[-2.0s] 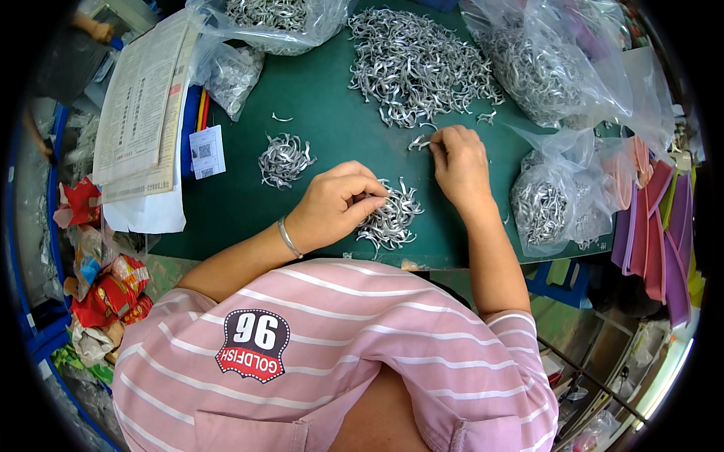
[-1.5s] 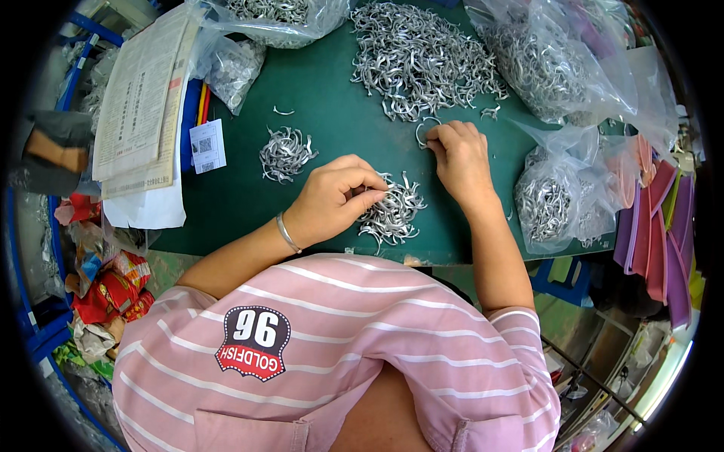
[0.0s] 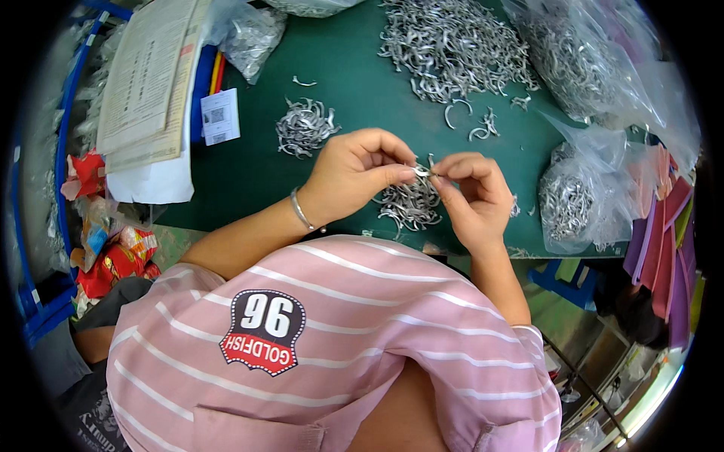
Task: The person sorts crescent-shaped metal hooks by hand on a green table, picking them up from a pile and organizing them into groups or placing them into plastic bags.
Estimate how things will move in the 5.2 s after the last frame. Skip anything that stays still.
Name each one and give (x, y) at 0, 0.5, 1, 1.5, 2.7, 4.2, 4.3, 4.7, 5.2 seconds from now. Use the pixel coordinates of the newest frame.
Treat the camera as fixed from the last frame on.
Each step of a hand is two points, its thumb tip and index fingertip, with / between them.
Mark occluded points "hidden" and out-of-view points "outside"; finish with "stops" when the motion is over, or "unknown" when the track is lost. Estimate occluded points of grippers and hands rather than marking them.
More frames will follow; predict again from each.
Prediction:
curved silver metal hook: (422, 172) (294, 109) hidden hidden hidden hidden hidden hidden hidden
curved silver metal hook: (447, 116) (447, 116) (432, 131) (400, 144) (401, 156) hidden hidden hidden hidden
curved silver metal hook: hidden hidden hidden hidden (476, 131) (475, 128) (445, 151) (429, 185) hidden
left hand: (406, 172)/(409, 158) (290, 112)/(288, 109) (338, 124)/(339, 107) (402, 160)/(401, 125) (382, 136)/(397, 127) (415, 178)/(426, 154) (422, 175)/(434, 152) (412, 184)/(416, 174) (407, 189)/(413, 181)
right hand: (435, 182)/(447, 172) (476, 140)/(478, 137) (443, 147)/(445, 141) (474, 112)/(476, 111) (436, 164)/(422, 151) (471, 139)/(466, 139) (452, 160)/(444, 160) (481, 143)/(483, 138) (471, 147)/(475, 138)

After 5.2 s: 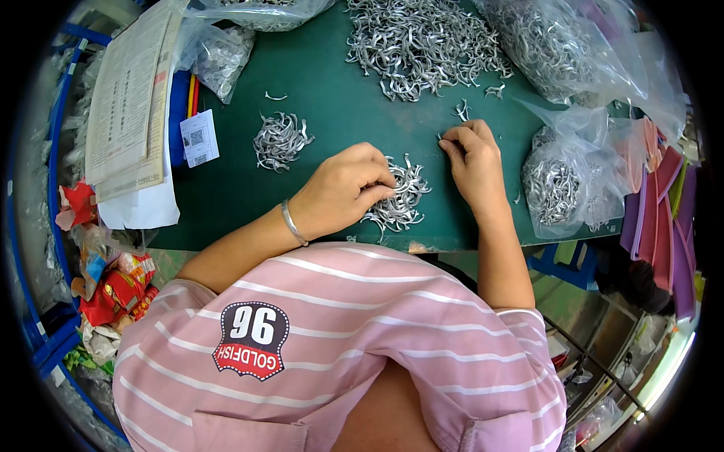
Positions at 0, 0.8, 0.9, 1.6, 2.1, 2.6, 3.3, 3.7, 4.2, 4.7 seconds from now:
curved silver metal hook: hidden (395, 173) (398, 172) (396, 162) (382, 148) (374, 143) (390, 155) (372, 147) (371, 144) (346, 135)
curved silver metal hook: hidden hidden hidden (430, 150) (405, 164) hidden hidden hidden hidden hidden
curved silver metal hook: hidden hidden hidden (442, 108) (442, 108) (442, 108) (442, 108) (443, 109) (387, 155) (363, 151)
left hand: (386, 191)/(390, 182) (384, 179)/(384, 172) (386, 179)/(386, 171) (383, 179)/(380, 170) (385, 174)/(382, 165) (372, 169)/(367, 162) (384, 177)/(380, 167) (372, 173)/(367, 164) (373, 168)/(367, 160) (342, 152)/(337, 147)
right hand: (448, 141)/(451, 132) (443, 128)/(444, 116) (455, 120)/(457, 109) (434, 146)/(430, 139) (407, 179)/(413, 156) (410, 192)/(410, 188) (419, 172)/(419, 167) (449, 110)/(454, 108) (403, 153)/(406, 147) (384, 157)/(386, 145)

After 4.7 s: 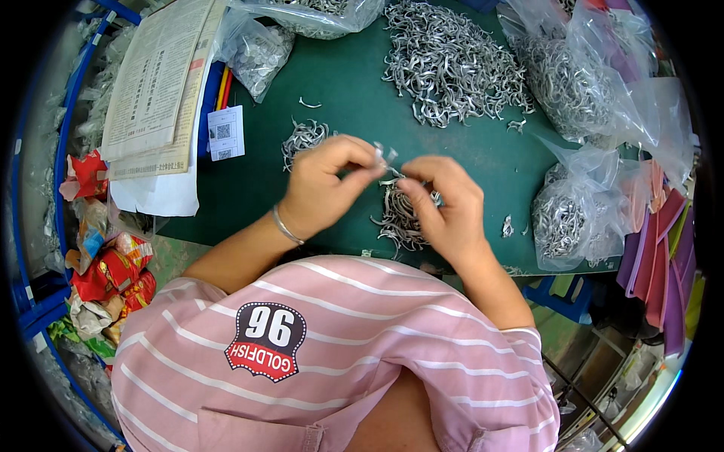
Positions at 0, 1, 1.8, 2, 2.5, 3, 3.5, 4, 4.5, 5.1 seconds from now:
curved silver metal hook: (395, 171) (399, 177) (425, 196) (428, 209) hidden hidden hidden hidden hidden hidden
curved silver metal hook: hidden hidden hidden hidden hidden hidden (449, 160) (452, 172) (435, 192) (416, 172)
left hand: (371, 168)/(368, 163) (388, 184)/(387, 171) (400, 193)/(404, 185) (396, 188)/(398, 182) (386, 184)/(390, 180) (390, 192)/(393, 186) (397, 191)/(399, 186) (412, 194)/(420, 169) (419, 190)/(421, 180) (408, 191)/(406, 182)
right hand: (411, 178)/(416, 168) (404, 180)/(405, 157) (428, 203)/(433, 198) (431, 209)/(437, 206) (575, 215)/(579, 216) (449, 145)/(443, 132) (469, 158)/(473, 151) (460, 181)/(455, 172) (439, 197)/(442, 186) (463, 168)/(466, 164)

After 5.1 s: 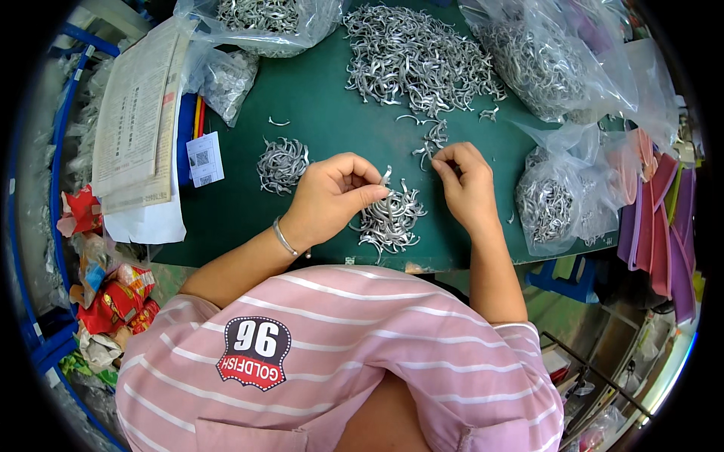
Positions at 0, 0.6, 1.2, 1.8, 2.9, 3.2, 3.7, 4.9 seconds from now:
curved silver metal hook: (423, 160) (397, 190) hidden hidden hidden hidden hidden hidden
curved silver metal hook: hidden (420, 156) (420, 156) (420, 156) (420, 156) (413, 164) (403, 175) hidden
left hand: (380, 195)/(378, 187) (384, 180)/(378, 171) (385, 193)/(383, 184) (387, 202)/(390, 179) (391, 193)/(392, 180) (371, 180)/(371, 167) (275, 141)/(276, 133) (373, 192)/(376, 179)
right hand: (437, 165)/(439, 160) (402, 197)/(409, 186) (556, 191)/(561, 188) (411, 205)/(413, 192) (416, 195)/(415, 188) (415, 160)/(417, 152) (427, 162)/(416, 168) (391, 188)/(383, 181)

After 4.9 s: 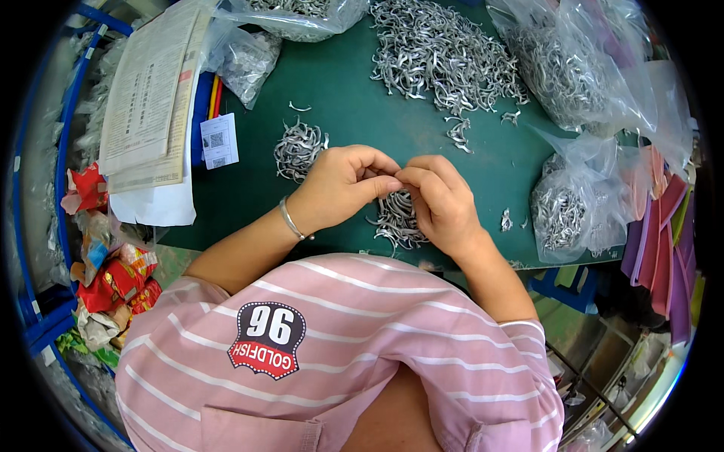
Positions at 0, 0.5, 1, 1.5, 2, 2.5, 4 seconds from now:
left hand: (393, 185)/(396, 173) (392, 190)/(396, 184) (396, 205)/(403, 204) (395, 191)/(403, 177) (405, 198)/(407, 192) (401, 199)/(405, 196) (404, 196)/(410, 190)
right hand: (412, 183)/(405, 175) (469, 152)/(472, 146) (445, 187)/(444, 180) (452, 156)/(453, 150) (460, 157)/(461, 152) (464, 161)/(463, 150) (475, 150)/(476, 144)

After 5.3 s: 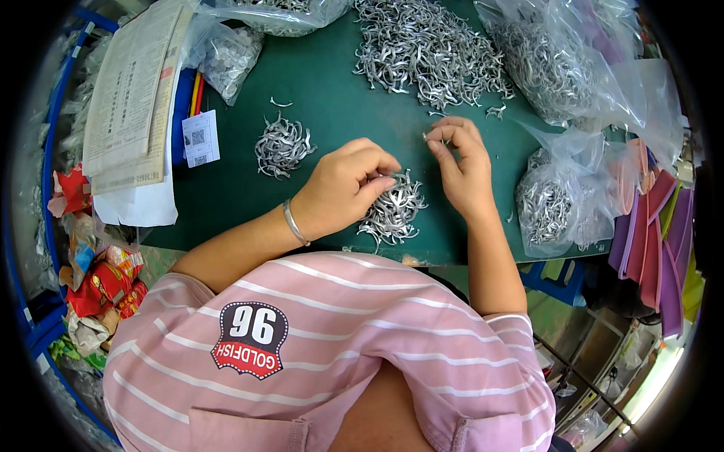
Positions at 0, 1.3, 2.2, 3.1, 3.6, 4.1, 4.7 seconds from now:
curved silver metal hook: hidden (448, 140) (383, 165) hidden hidden hidden hidden
left hand: (387, 182)/(393, 169) (379, 196)/(382, 188) (382, 156)/(385, 148) (279, 132)/(284, 125) (319, 148)/(321, 140) (343, 160)/(346, 152) (346, 170)/(351, 164)
right hand: (432, 144)/(433, 137) (430, 171)/(432, 166) (449, 125)/(454, 123) (407, 164)/(407, 160) (408, 126)/(387, 111) (424, 136)/(412, 122) (445, 135)/(440, 123)

